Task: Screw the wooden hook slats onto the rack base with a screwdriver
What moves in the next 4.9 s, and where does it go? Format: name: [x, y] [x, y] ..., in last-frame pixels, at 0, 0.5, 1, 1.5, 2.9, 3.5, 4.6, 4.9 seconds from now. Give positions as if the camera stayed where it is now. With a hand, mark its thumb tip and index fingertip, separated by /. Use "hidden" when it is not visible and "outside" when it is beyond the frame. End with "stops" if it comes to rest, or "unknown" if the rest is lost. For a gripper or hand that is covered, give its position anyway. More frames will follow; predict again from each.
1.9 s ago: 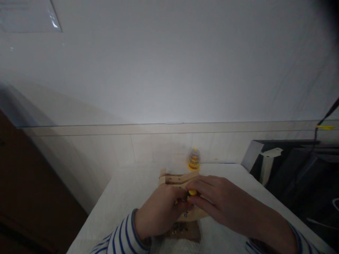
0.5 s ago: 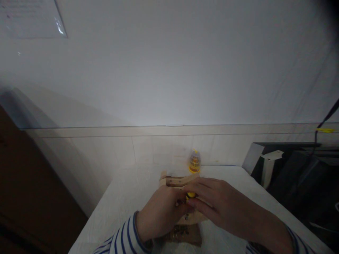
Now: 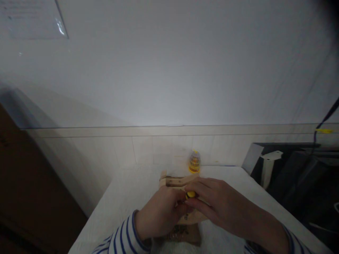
right hand: [190, 202]/[186, 198] [189, 201]/[186, 198] [193, 199]/[180, 191] [192, 197]/[182, 195] [190, 198]/[185, 196] [191, 199]/[182, 196] [189, 197]/[185, 196] [188, 198]/[185, 197]

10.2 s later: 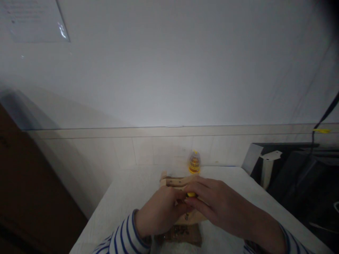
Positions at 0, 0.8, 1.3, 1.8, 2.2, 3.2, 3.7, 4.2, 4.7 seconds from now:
left hand: [193, 205]/[197, 206] [191, 205]/[190, 210] [192, 205]/[194, 209] [194, 204]/[198, 206] [192, 206]/[192, 209] [192, 205]/[196, 210] [192, 207]/[193, 211] [191, 205]/[190, 212] [192, 206]/[195, 209]
right hand: [188, 201]/[185, 199] [191, 203]/[181, 197] [190, 199]/[180, 196] [189, 199]/[183, 197] [189, 200]/[184, 198] [189, 200]/[186, 200] [188, 199]/[183, 198] [191, 201]/[179, 193] [190, 199]/[184, 198]

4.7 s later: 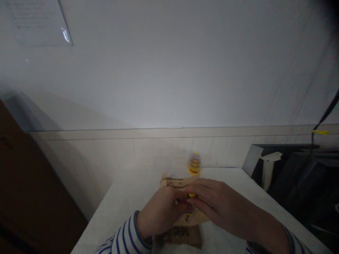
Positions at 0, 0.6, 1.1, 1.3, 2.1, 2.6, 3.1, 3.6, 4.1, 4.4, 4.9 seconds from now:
right hand: [191, 199]/[185, 199] [190, 201]/[187, 201] [189, 200]/[184, 199] [191, 202]/[180, 194] [190, 202]/[186, 201] [189, 201]/[186, 200] [192, 204]/[180, 194] [191, 201]/[185, 199] [191, 201]/[187, 200] [189, 202]/[184, 198] [192, 199]/[182, 197]

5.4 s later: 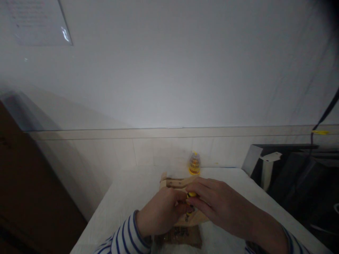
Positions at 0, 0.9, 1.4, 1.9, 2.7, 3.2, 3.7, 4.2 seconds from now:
right hand: [190, 199]/[186, 198] [192, 201]/[180, 195] [190, 199]/[184, 199] [189, 199]/[187, 199] [192, 198]/[185, 201] [192, 199]/[187, 199] [190, 198]/[188, 199] [192, 200]/[184, 199]

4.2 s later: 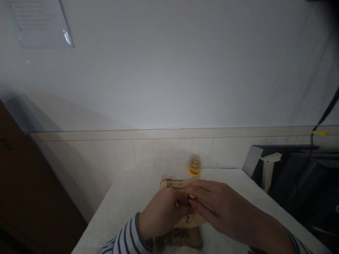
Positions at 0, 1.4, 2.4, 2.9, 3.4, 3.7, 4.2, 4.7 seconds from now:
left hand: [192, 209]/[193, 213] [192, 209]/[193, 212] [194, 208]/[199, 212] [193, 208]/[192, 213] [193, 209]/[195, 214] [191, 210]/[193, 211] [160, 220]/[168, 194] [161, 214]/[165, 211]

